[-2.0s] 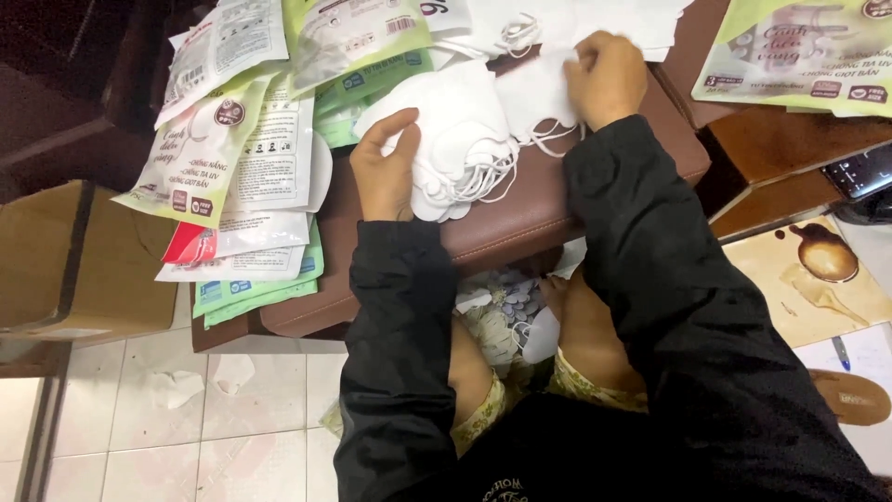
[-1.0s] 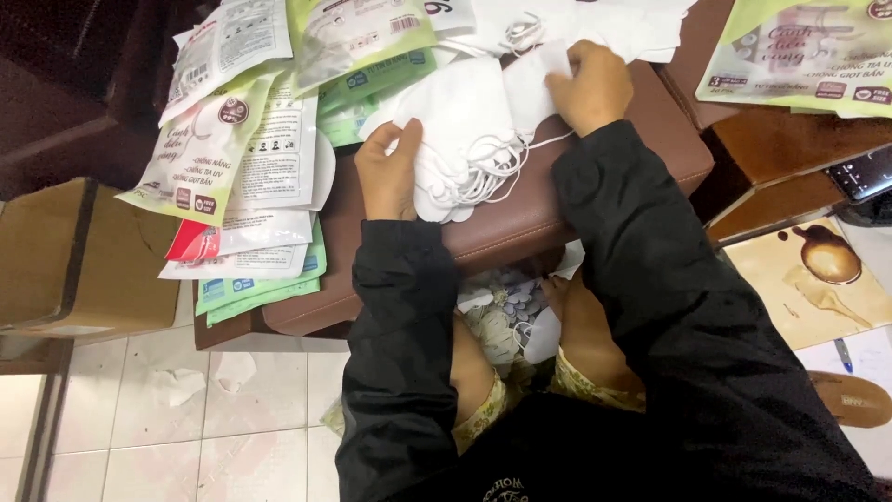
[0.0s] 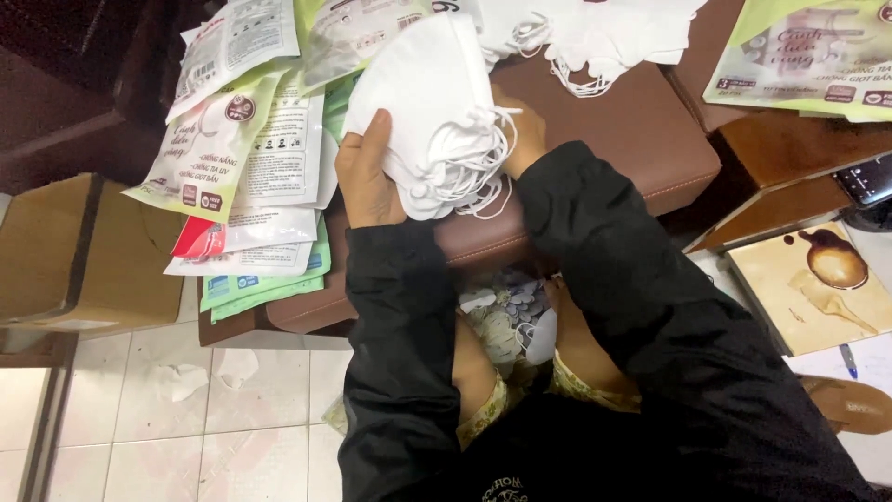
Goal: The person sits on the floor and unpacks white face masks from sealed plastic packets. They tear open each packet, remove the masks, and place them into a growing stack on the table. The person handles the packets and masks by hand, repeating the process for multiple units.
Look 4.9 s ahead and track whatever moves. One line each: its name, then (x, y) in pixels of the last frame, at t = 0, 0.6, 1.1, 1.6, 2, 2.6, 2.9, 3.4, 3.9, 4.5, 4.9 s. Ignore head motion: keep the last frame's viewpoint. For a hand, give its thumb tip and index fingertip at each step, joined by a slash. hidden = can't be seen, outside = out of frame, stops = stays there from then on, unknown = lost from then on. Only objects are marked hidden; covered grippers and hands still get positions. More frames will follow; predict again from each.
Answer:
stack of white face masks: (432, 119) (464, 135) (470, 139) (479, 135) (476, 132) (486, 138) (488, 131) (485, 151) (474, 138) (474, 144) (465, 145)
white face mask: hidden (568, 59) (554, 33) hidden hidden hidden hidden hidden hidden hidden hidden
white face mask: hidden hidden hidden (539, 81) (556, 69) (494, 85) hidden hidden hidden hidden hidden
white face mask: hidden hidden hidden hidden hidden hidden (564, 70) (489, 76) hidden hidden hidden
white face mask: hidden hidden hidden hidden hidden hidden hidden hidden hidden (533, 28) (450, 104)
left hand: (384, 114)/(384, 111) (425, 122)/(422, 122) (436, 123)/(436, 121) (442, 121)/(436, 117) (442, 121)/(437, 120) (449, 119)/(442, 111) (456, 117)/(451, 133) (429, 110)/(425, 98) (438, 131)/(380, 86) (433, 125)/(437, 106) (439, 130)/(405, 95)
right hand: (464, 113)/(482, 119) (611, 27)/(611, 29) (609, 6)/outside (549, 55)/(556, 52) (596, 52)/(601, 46) (543, 53)/(553, 53) (593, 77)/(617, 50) (544, 52)/(550, 29) (508, 76)/(501, 67) (525, 69)/(515, 55) (490, 119)/(478, 121)

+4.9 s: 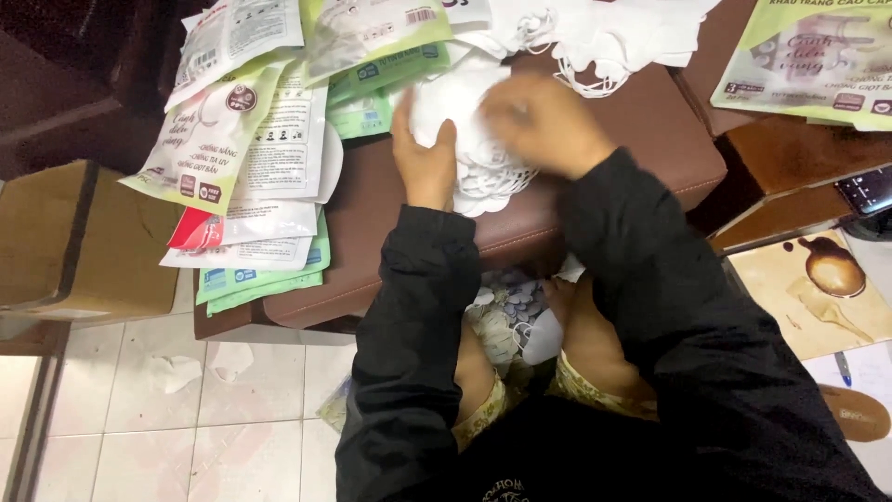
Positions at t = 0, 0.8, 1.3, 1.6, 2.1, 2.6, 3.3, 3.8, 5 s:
stack of white face masks: (471, 142) (489, 137) (486, 138) (485, 140) (490, 149) (491, 142) (492, 144) (489, 138) (487, 136)
white face mask: hidden (571, 20) (486, 118) hidden hidden hidden hidden hidden hidden
white face mask: hidden hidden (599, 39) (600, 41) (487, 112) (499, 121) hidden hidden hidden
white face mask: hidden hidden hidden hidden hidden (602, 44) (607, 24) (485, 114) hidden
left hand: (445, 126)/(412, 90) (441, 96)/(455, 106) (443, 126)/(441, 97) (447, 127)/(456, 111) (448, 110)/(448, 111) (454, 128)/(455, 107) (450, 129)/(453, 113) (448, 125)/(439, 123) (447, 126)/(449, 112)
right hand: (497, 116)/(485, 119) (595, 38)/(591, 33) (595, 63)/(612, 38) (625, 59)/(614, 64) (527, 107)/(525, 98) (617, 80)/(616, 71) (639, 38)/(633, 26) (591, 57)/(592, 37) (646, 20)/outside

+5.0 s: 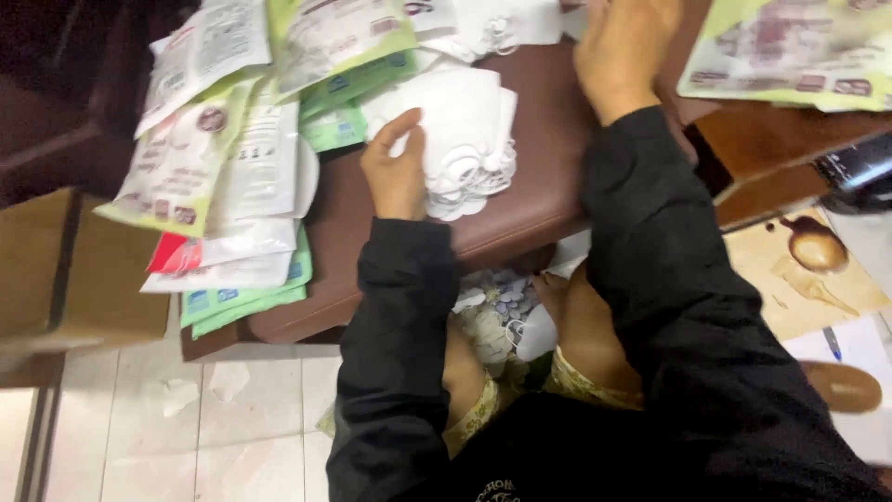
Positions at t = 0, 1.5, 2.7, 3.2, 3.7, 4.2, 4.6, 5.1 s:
stack of white face masks: (457, 137) (454, 134) (454, 133) (444, 143) (389, 112) (436, 137) (446, 111) (433, 113)
small pile of white face masks: hidden hidden hidden hidden (468, 165) (555, 69) stops
white face mask: hidden (586, 23) outside (424, 106) hidden hidden hidden hidden
left hand: (416, 130)/(417, 115) (411, 121)/(410, 106) (411, 118)/(410, 105) (408, 114)/(408, 108) (348, 114)/(341, 98) (395, 131)/(344, 105) (389, 134)/(390, 101) (451, 157)/(371, 81)
right hand: (605, 12)/outside (603, 37)/(606, 33) outside/(616, 5) (463, 53)/(470, 66) (443, 102)/(462, 53) (485, 157)/(452, 59) (460, 149)/(452, 125) (436, 153)/(440, 98)

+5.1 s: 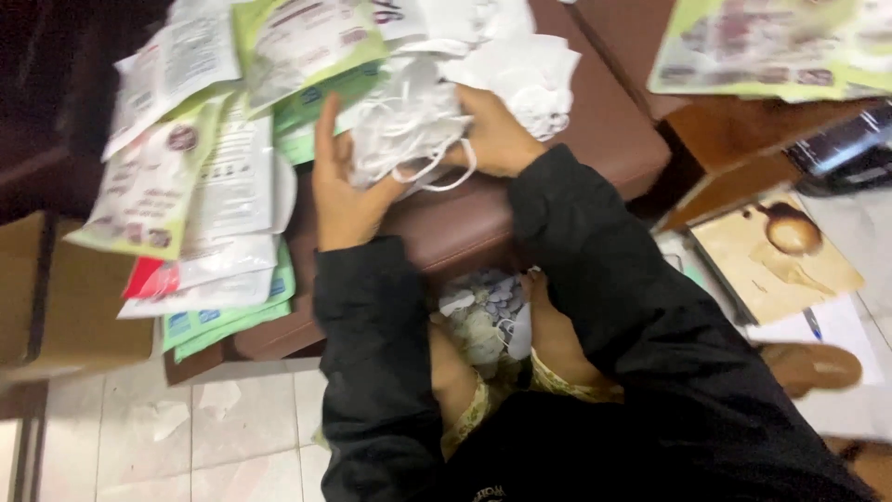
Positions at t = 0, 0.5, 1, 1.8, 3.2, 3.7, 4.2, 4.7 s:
stack of white face masks: (407, 125) (392, 127) (356, 128) (357, 117) stops
left hand: (427, 169)/(341, 97) (429, 178)/(346, 101) (362, 138)/(330, 122) (344, 125)/(369, 106) stops
right hand: (412, 165)/(413, 109) (406, 169)/(406, 124) (414, 127)/(412, 72) (410, 124)/(400, 87) (405, 131)/(399, 117) (410, 125)/(401, 61) (410, 121)/(403, 67) (406, 117)/(400, 90)

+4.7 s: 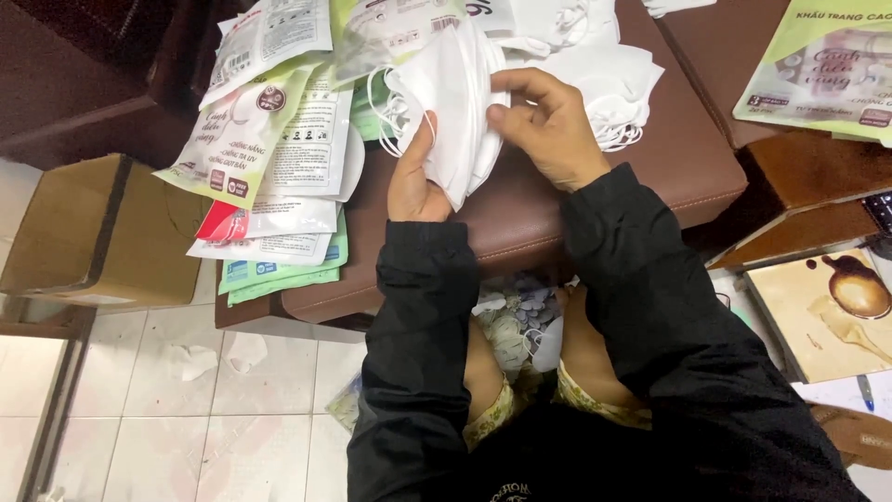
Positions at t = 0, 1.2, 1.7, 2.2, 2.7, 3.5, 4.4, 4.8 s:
stack of white face masks: (446, 105) (450, 108) (453, 110) (452, 110) (451, 111) (446, 110) (646, 6) (496, 44)
white face mask: hidden hidden hidden hidden hidden hidden (509, 145) (497, 200)
left hand: (429, 114)/(446, 99) (435, 115)/(453, 97) (435, 116)/(454, 99) (437, 117)/(452, 100) (440, 117)/(455, 99) (434, 117)/(452, 98) (491, 112)/(472, 94) (433, 101)/(427, 89)
right hand: (490, 113)/(488, 87) (502, 94)/(501, 78) (502, 98)/(503, 56) (505, 96)/(499, 64) (503, 96)/(500, 54) (484, 135)/(482, 84) (647, 23)/outside (525, 84)/(551, 40)

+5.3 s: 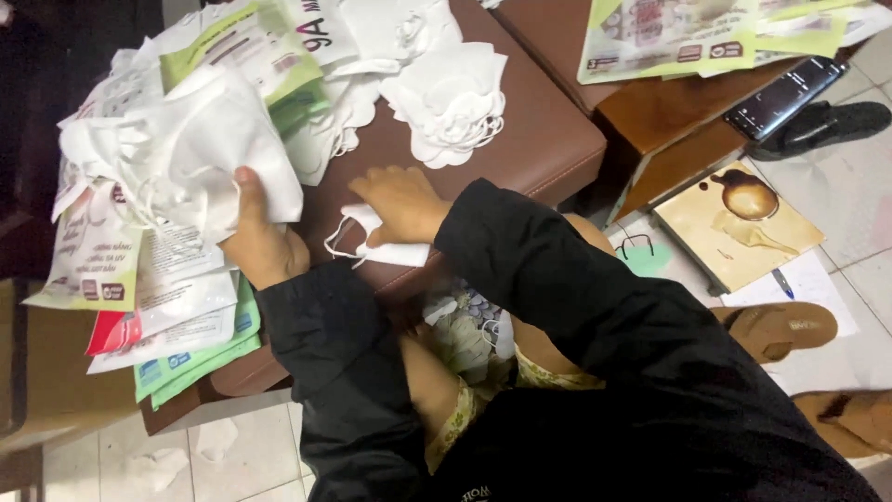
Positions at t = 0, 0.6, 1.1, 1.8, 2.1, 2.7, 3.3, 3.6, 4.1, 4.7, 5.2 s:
stack of white face masks: (195, 153) (306, 153) (338, 171) (268, 159) (269, 160) (258, 168) (341, 136) (514, 32) (475, 74) (452, 141) (456, 149)
white face mask: (387, 237) hidden hidden (402, 180) (402, 180) (402, 180) hidden hidden hidden hidden hidden
light green mask packet: (666, 35) (666, 35) (666, 35) (672, 11) (671, 11) (577, 34) (464, 137) (430, 154) (410, 169) (376, 199) (376, 141)
left hand: (244, 163)/(213, 168) (331, 195)/(304, 187) (343, 190)/(334, 179) (292, 169)/(261, 174) (292, 170)/(256, 178) (280, 177)/(232, 162) (372, 146)/(321, 147) (447, 171)/(446, 159) (486, 185)/(463, 161) (465, 169)/(451, 162) (410, 158)/(398, 153)
right hand: (369, 243)/(358, 195) (362, 190)/(359, 64) (361, 184)/(345, 146) (641, 53)/(635, 52) (616, 72)/(621, 36) (512, 63)/(489, 42) (362, 163)/(361, 140) (512, 48)/(515, 16) (497, 92)/(493, 64) (476, 144)/(459, 120) (481, 143)/(473, 95)

